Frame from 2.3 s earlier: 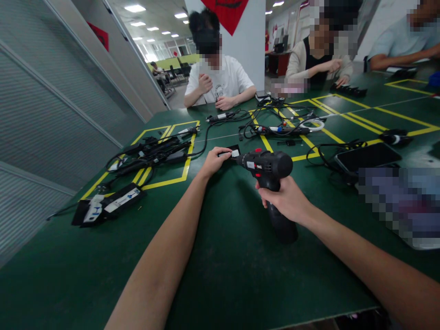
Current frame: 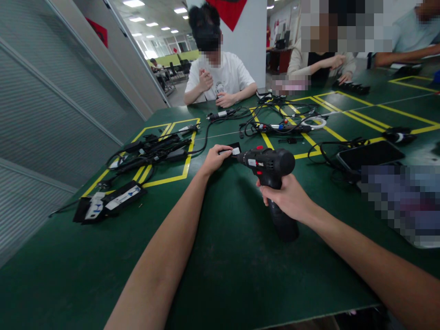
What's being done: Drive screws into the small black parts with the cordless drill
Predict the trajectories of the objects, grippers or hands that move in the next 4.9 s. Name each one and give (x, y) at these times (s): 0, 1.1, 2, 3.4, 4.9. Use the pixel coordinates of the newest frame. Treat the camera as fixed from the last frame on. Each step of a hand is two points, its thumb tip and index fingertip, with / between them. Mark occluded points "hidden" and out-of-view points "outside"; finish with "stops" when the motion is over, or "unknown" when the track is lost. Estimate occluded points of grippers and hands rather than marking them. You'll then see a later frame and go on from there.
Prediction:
black cordless drill: (274, 176) (274, 176) (274, 177) (250, 199) (252, 219)
right hand: (260, 190)/(258, 187) (261, 190)/(258, 187) (261, 189)/(259, 187) (253, 212)/(252, 183) unknown

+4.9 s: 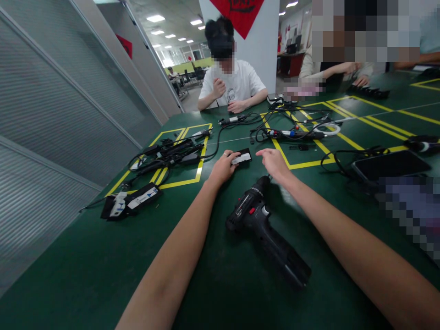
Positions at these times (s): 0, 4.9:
small black part with white label: (240, 159) (82, 266)
left hand: (239, 166)/(241, 153) (201, 219)/(195, 193)

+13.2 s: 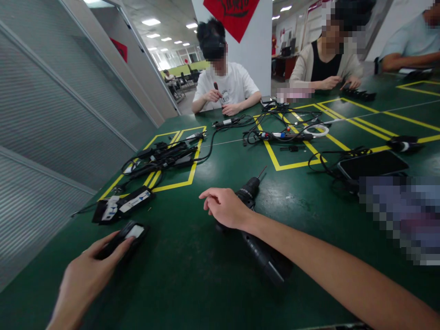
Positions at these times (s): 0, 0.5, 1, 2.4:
small black part with white label: (126, 238) (207, 182) (233, 170) (231, 170)
left hand: (128, 237)/(121, 232) (212, 185)/(209, 182) (235, 173)/(234, 171) (238, 173)/(239, 170)
right hand: (209, 199)/(197, 200) (226, 174)/(220, 174) (239, 175)/(236, 169) (237, 180)/(237, 169)

